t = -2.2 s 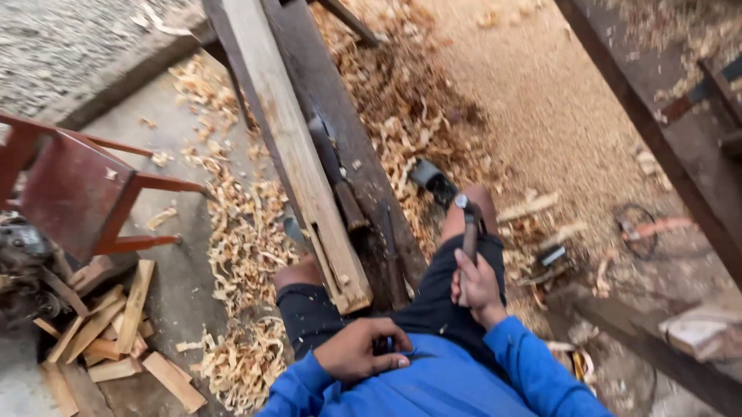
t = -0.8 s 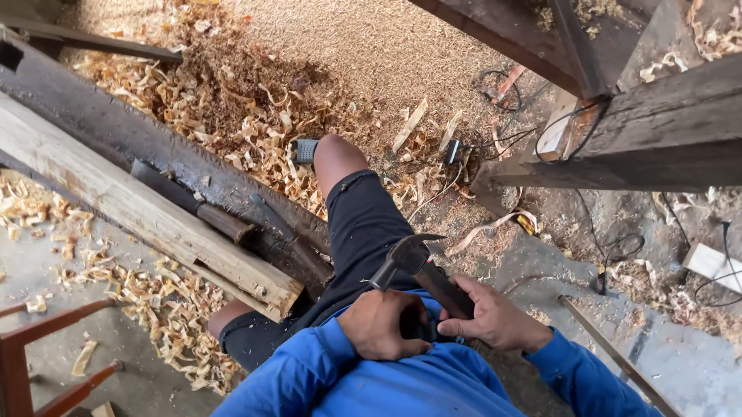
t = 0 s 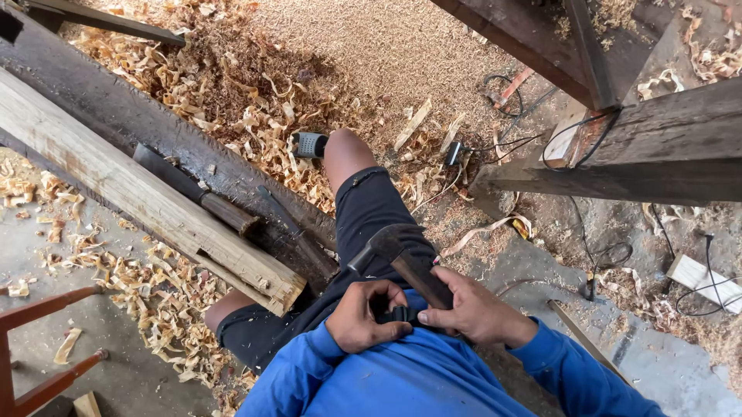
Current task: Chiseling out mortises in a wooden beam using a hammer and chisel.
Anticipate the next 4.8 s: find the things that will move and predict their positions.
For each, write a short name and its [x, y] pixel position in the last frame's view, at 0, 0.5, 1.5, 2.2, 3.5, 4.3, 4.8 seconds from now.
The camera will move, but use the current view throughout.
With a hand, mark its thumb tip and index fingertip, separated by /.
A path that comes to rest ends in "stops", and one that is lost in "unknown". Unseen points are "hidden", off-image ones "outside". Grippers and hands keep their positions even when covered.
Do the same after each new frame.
claw hammer with wooden handle: [412, 269] [389, 265] [408, 250] [372, 211] [378, 200] [423, 179] [389, 211]
narrow chisel with dark wooden handle: [299, 235] [299, 235] [299, 235] [299, 235] [253, 298] [231, 209] [87, 349]
broad-bladed knife with wooden handle: [197, 192] [197, 192] [197, 192] [197, 192] [197, 192] [166, 168] [41, 141]
left hand: [405, 332]/[400, 312] [391, 321]/[383, 303] [377, 325]/[372, 298] [295, 332]/[298, 324] [266, 282]/[244, 287] [233, 179]/[233, 177] [21, 366]/[2, 363]
right hand: [420, 319]/[419, 287] [401, 312]/[402, 285] [414, 289]/[420, 264] [372, 241]/[378, 231] [377, 222]/[384, 219] [416, 200]/[423, 193] [385, 241]/[396, 238]

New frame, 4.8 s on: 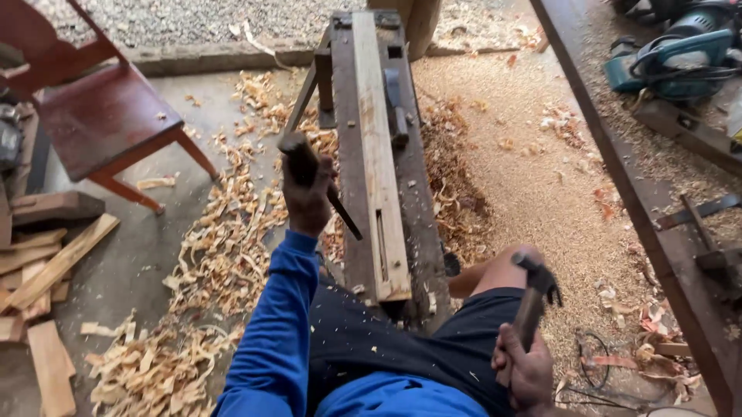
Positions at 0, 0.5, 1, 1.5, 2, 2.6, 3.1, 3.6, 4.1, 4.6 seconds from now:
claw hammer with wooden handle: [526, 313] [519, 289] [461, 275] [441, 267] [423, 84] [398, 141] [384, 167] [431, 178] [409, 171] [378, 92]
narrow chisel with dark wooden handle: [322, 188] [307, 225] [341, 213] [355, 199] [353, 190] [362, 190] [364, 205] [336, 181] [346, 185] [352, 192]
left hand: [326, 160]/[312, 150] [286, 186]/[295, 179] [350, 184]/[342, 179] [372, 174]/[367, 177] [371, 162]/[367, 168] [380, 169]/[374, 177] [384, 191]/[377, 197] [363, 166]/[357, 173] [370, 168]/[365, 167] [373, 170]/[369, 171]
right hand: [507, 326]/[506, 336] [486, 316]/[477, 321] [439, 283]/[439, 291] [423, 279]/[425, 280] [403, 88]/[411, 90] [399, 156]/[398, 146] [378, 179]/[387, 173] [417, 193]/[428, 187] [394, 188]/[405, 179] [365, 111]/[376, 90]

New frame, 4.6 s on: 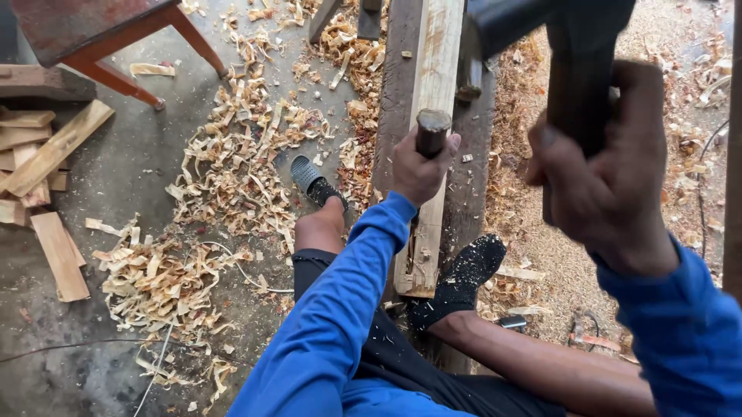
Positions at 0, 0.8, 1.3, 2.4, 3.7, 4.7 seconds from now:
claw hammer with wooden handle: [577, 93] [496, 67] [487, 41] [478, 111] [540, 199] [668, 60]
narrow chisel with dark wooden handle: [424, 168] [419, 157] [420, 164] [411, 177] [435, 175] [432, 164]
left hand: [457, 138]/[449, 135] [446, 134]/[432, 135] [445, 141]/[433, 142] [437, 155]/[427, 157] [471, 155]/[460, 145] [460, 147]/[448, 148]
right hand: [537, 124]/[569, 82] [469, 89]/[493, 66] [461, 54]/[490, 43] [457, 127]/[473, 119] [511, 213]/[512, 187] [584, 59]/[579, 64]

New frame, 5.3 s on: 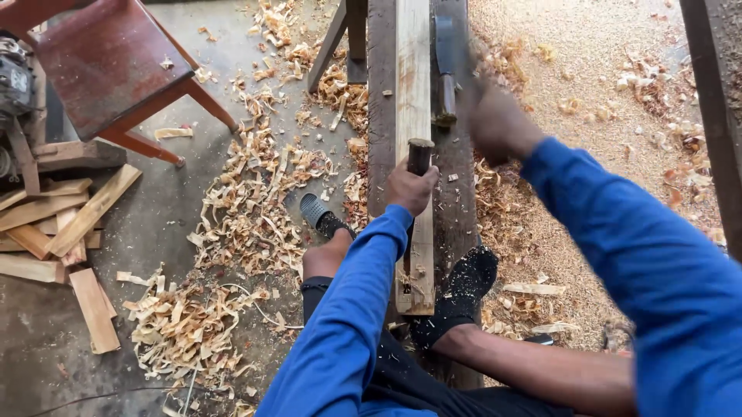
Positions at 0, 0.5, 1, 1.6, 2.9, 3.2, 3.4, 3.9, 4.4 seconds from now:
claw hammer with wooden handle: [481, 98] [465, 137] [437, 147] [447, 131] [446, 178] [514, 227] [565, 271] [550, 282] [559, 288]
narrow chisel with dark wooden handle: [414, 191] [412, 191] [408, 192] [409, 199] [410, 208] [424, 310] [371, 315] [397, 282] [405, 196]
left hand: [435, 169]/[425, 170] [433, 174]/[422, 173] [429, 173]/[421, 175] [428, 180]/[416, 178] [430, 191]/[423, 194] [446, 309]/[440, 302] [438, 316]/[413, 302] [414, 291]/[410, 277] [434, 165]/[421, 179]
right hand: [471, 114]/[474, 116] [450, 133]/[459, 136] [444, 169]/[445, 160] [452, 157]/[460, 150] [447, 204]/[452, 192] [503, 262]/[513, 242] [538, 304]/[548, 288] [525, 302]/[539, 287] [532, 299]/[544, 277]

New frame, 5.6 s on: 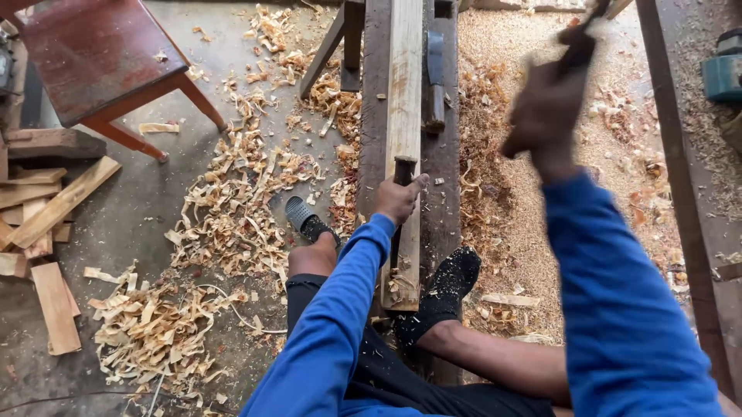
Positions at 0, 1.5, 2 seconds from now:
claw hammer with wooden handle: [562, 75] [521, 288] [506, 297]
narrow chisel with dark wooden handle: [399, 206] [355, 205] [404, 260]
left hand: [427, 176]/[413, 192] [382, 181]/[369, 178] [441, 252]/[423, 258]
right hand: [527, 68]/[532, 73] [498, 300]/[508, 288] [484, 307]/[494, 292]

